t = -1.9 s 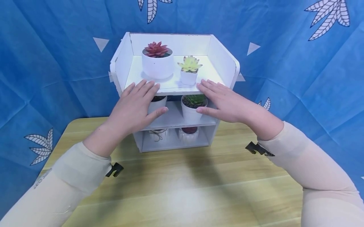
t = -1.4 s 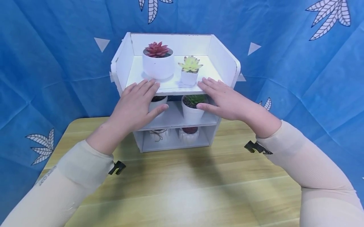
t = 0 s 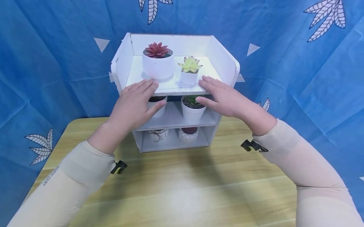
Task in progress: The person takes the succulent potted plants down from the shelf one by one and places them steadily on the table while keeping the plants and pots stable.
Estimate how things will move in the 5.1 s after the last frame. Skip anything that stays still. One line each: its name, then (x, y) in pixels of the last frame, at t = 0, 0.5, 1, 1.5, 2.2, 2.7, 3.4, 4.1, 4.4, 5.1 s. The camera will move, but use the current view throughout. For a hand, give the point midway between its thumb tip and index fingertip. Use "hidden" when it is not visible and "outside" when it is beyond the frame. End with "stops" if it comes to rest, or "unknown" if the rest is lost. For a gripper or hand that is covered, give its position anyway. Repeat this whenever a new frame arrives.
yellow-green succulent in small white pot: (189, 72) (189, 72) (189, 72) (189, 72) (190, 71) (190, 71) (190, 72) (192, 74) (195, 76) (202, 79)
right hand: (195, 89) (196, 82) unknown

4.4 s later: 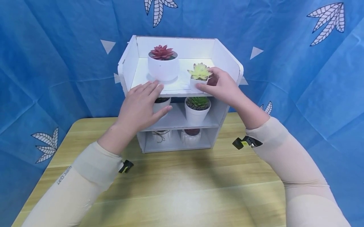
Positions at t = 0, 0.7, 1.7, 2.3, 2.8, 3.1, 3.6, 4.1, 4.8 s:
yellow-green succulent in small white pot: (199, 78) (206, 81) (219, 89) (229, 94) (236, 96) (240, 98) (243, 100) (245, 103) (245, 105)
right hand: (198, 79) (204, 83) (216, 90) (225, 94) (233, 98) (236, 99) (240, 102) (242, 104) (243, 106)

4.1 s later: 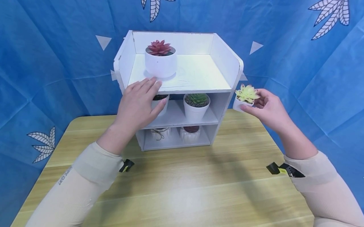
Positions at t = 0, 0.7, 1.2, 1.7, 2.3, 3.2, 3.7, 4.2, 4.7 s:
yellow-green succulent in small white pot: (245, 99) (245, 101) (243, 103) (239, 107) (234, 111) (229, 120) (228, 123) (227, 124) (225, 127)
right hand: (242, 100) (243, 103) (241, 105) (237, 108) (233, 113) (228, 122) (227, 125) (226, 126) (223, 129)

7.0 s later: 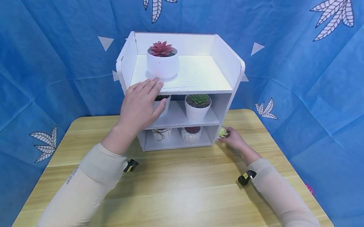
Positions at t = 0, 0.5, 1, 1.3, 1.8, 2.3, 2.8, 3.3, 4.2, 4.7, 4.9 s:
right hand: (219, 136) (219, 135) (219, 135) (219, 134) (223, 134) (225, 132) (227, 130) (228, 127) (232, 122) stops

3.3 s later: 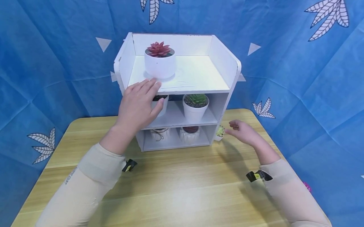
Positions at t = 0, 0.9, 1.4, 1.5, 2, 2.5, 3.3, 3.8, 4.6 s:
right hand: (226, 127) (229, 122) (229, 120) (229, 119) (228, 117) (225, 113) (219, 101) (213, 91) (203, 82)

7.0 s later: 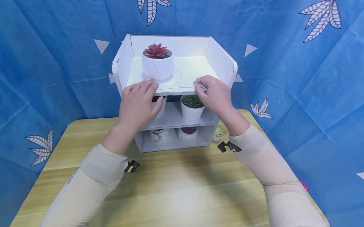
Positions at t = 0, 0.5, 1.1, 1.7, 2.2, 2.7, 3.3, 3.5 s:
left hand: (158, 90) (155, 86) (149, 71) (147, 56) (147, 54) (149, 55) stops

